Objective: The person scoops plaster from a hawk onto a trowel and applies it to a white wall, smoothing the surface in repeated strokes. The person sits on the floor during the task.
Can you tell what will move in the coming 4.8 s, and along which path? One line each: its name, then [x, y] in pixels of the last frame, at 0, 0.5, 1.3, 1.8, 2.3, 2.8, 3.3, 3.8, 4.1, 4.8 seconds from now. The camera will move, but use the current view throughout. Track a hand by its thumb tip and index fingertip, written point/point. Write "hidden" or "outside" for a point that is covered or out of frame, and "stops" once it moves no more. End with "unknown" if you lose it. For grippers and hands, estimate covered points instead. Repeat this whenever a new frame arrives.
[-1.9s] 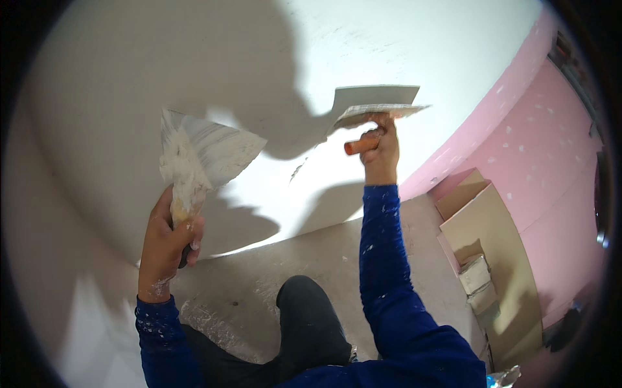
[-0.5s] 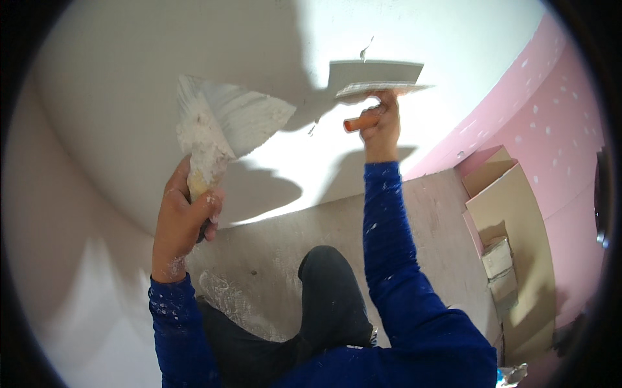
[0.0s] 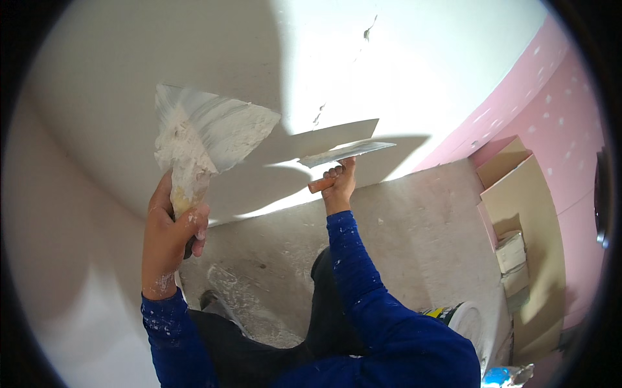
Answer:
plastering trowel with orange handle: [345, 153] [358, 124] outside [339, 149] [405, 57] outside [339, 155] [380, 67] outside [334, 213]
wide putty knife: [201, 141] [206, 143] [225, 125] [195, 142] [185, 152] [187, 150] [182, 148] [191, 145] [217, 145] [246, 199]
left hand: [204, 205]/[193, 167] [204, 209]/[197, 170] [219, 186]/[216, 151] [202, 201]/[196, 170] [192, 203]/[193, 176] [196, 202]/[195, 176] [197, 208]/[190, 180] [199, 201]/[193, 173] [217, 199]/[215, 170] [242, 245]/[224, 214]
right hand: [354, 156]/[340, 159] [371, 125]/[360, 125] outside [350, 151]/[342, 152] [408, 64]/[391, 73] outside [343, 161]/[332, 164] [389, 78]/[373, 84] outside [344, 214]/[326, 202]

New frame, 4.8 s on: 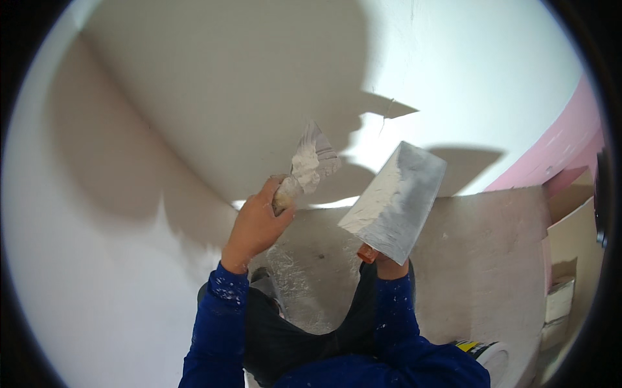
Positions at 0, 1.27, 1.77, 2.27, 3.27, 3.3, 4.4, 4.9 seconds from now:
plastering trowel with orange handle: [395, 202] [402, 184] [379, 160] [395, 121] [401, 141] [393, 147] [400, 142] [385, 153]
wide putty knife: [308, 167] [252, 153] [234, 189] [290, 212] [308, 229] [309, 227] [298, 220] [296, 223]
left hand: [295, 208]/[285, 177] [258, 206]/[253, 195] [246, 229]/[245, 216] [277, 236]/[284, 226] [292, 251]/[298, 242] [293, 252]/[298, 242] [286, 244]/[291, 239] [284, 245]/[291, 241]
right hand: [404, 204]/[389, 190] [406, 187]/[394, 178] [388, 162]/[376, 163] [405, 122]/[395, 123] [409, 135]/[395, 132] [398, 150]/[384, 147] [407, 141]/[395, 136] [389, 159]/[377, 160]

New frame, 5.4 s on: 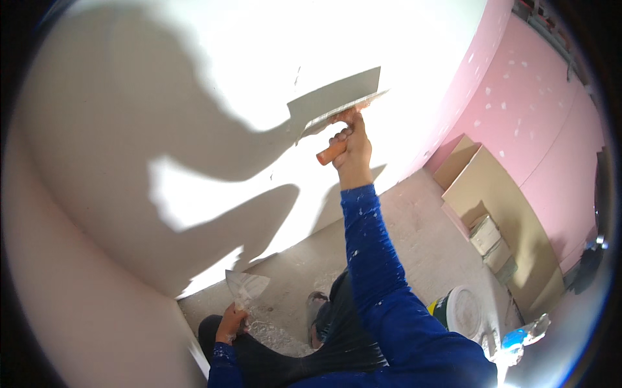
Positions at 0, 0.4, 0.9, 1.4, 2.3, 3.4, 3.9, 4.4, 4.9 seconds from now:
plastering trowel with orange handle: [345, 112] [346, 7] [303, 218] [291, 193] [320, 165] [260, 223] [262, 215] [303, 48] [301, 198]
wide putty knife: [245, 288] [249, 288] [251, 292] [252, 291] [251, 289] [188, 307] [185, 307] [193, 303] [195, 305]
left hand: [246, 313]/[246, 306] [249, 312]/[248, 305] [253, 317]/[253, 310] [253, 317]/[253, 311] [253, 313]/[247, 305] [206, 329]/[201, 323] [200, 330]/[197, 325] [209, 324]/[207, 321] [212, 325]/[209, 320]
right hand: [357, 114]/[346, 121] outside [309, 221]/[298, 224] [303, 194]/[293, 197] [332, 170]/[317, 173] [265, 229]/[253, 237] [268, 220]/[258, 226] [334, 46]/[313, 57] [313, 201]/[298, 201]

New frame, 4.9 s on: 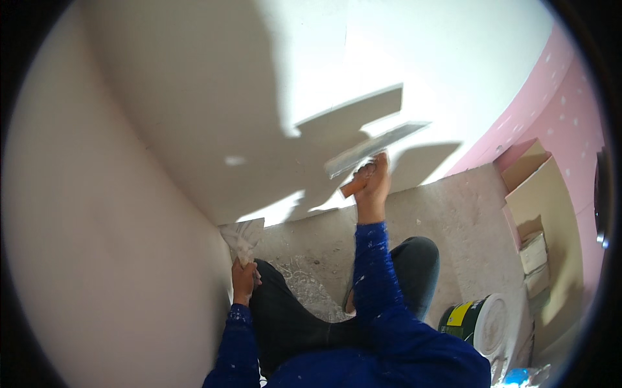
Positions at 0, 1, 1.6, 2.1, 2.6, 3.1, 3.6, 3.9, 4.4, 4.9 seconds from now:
plastering trowel with orange handle: [375, 148] [385, 57] [449, 57] [411, 170] [382, 183] [355, 200] [334, 226] [330, 225] [334, 223] [373, 197]
wide putty knife: [243, 240] [247, 238] [262, 226] [327, 241] [309, 236] [255, 203] [250, 202] [286, 214] [301, 217] [285, 228]
left hand: [254, 263]/[253, 258] [257, 262]/[255, 255] [263, 258]/[260, 238] [303, 282]/[306, 257] [288, 277]/[291, 253] [248, 255]/[242, 225] [271, 241]/[250, 224] [280, 246]/[263, 218] [278, 244]/[273, 214] [263, 252]/[261, 228]
right hand: [386, 154]/[372, 151] [398, 62]/[386, 64] [472, 64]/[442, 48] [390, 173]/[380, 159] [345, 200]/[334, 191] [339, 195]/[328, 191] [328, 259]/[322, 261] [328, 257]/[322, 259] [336, 254]/[330, 256] [356, 219]/[342, 217]

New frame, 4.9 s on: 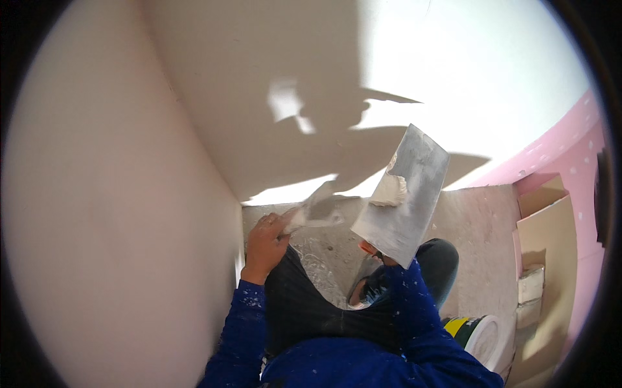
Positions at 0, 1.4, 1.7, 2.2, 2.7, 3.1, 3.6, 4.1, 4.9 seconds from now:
plastering trowel with orange handle: [403, 195] [413, 56] outside [355, 178] [351, 162] [382, 133] [350, 176] [400, 83] [404, 131]
wide putty knife: [314, 210] [254, 215] [253, 210] [249, 214] [249, 215] [250, 214] [244, 216] [246, 210] [252, 209]
left hand: [287, 232]/[290, 208] [266, 236]/[260, 233] [266, 235]/[260, 232] [265, 236]/[261, 233] [264, 237]/[261, 236] [264, 235]/[262, 234] [259, 238]/[259, 240] [260, 236]/[256, 231] [264, 234]/[261, 232]
right hand: [384, 214]/[369, 209] [423, 61]/[407, 65] outside [365, 182]/[351, 178] [361, 164]/[347, 161] [395, 140]/[375, 137] [356, 181]/[344, 180] [405, 94]/[391, 96] [418, 132]/[401, 122]

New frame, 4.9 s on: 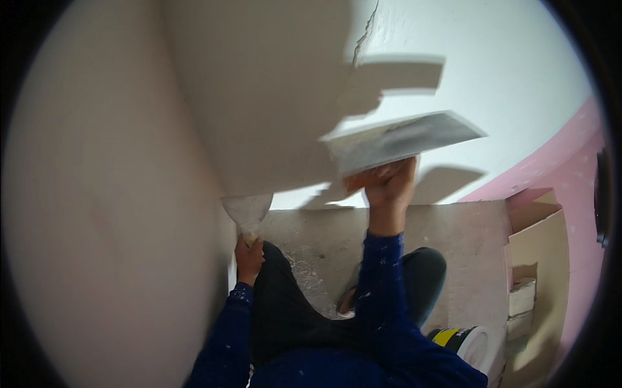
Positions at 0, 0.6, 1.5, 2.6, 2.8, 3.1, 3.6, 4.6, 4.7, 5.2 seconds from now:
plastering trowel with orange handle: [403, 142] [328, 182] outside [320, 180] [342, 141] [372, 55] outside [356, 107] [355, 139] [330, 177]
wide putty knife: [248, 212] [254, 223] [255, 217] [252, 225] [252, 224] [251, 221] [254, 222] [251, 237] [254, 238] [259, 235]
left hand: [259, 238]/[255, 236] [263, 242]/[258, 245] [263, 235]/[255, 234] [263, 240]/[261, 244] [262, 239]/[260, 242] [262, 236]/[259, 241] [263, 237]/[262, 244] [256, 260]/[251, 261] stops
right hand: [417, 143]/[401, 132] [336, 184]/[322, 182] outside [331, 181]/[323, 181] [345, 145]/[336, 149] [379, 58]/[373, 65] [433, 12]/[414, 5] [354, 129]/[342, 133] [351, 158]/[336, 158] [332, 179]/[318, 182]

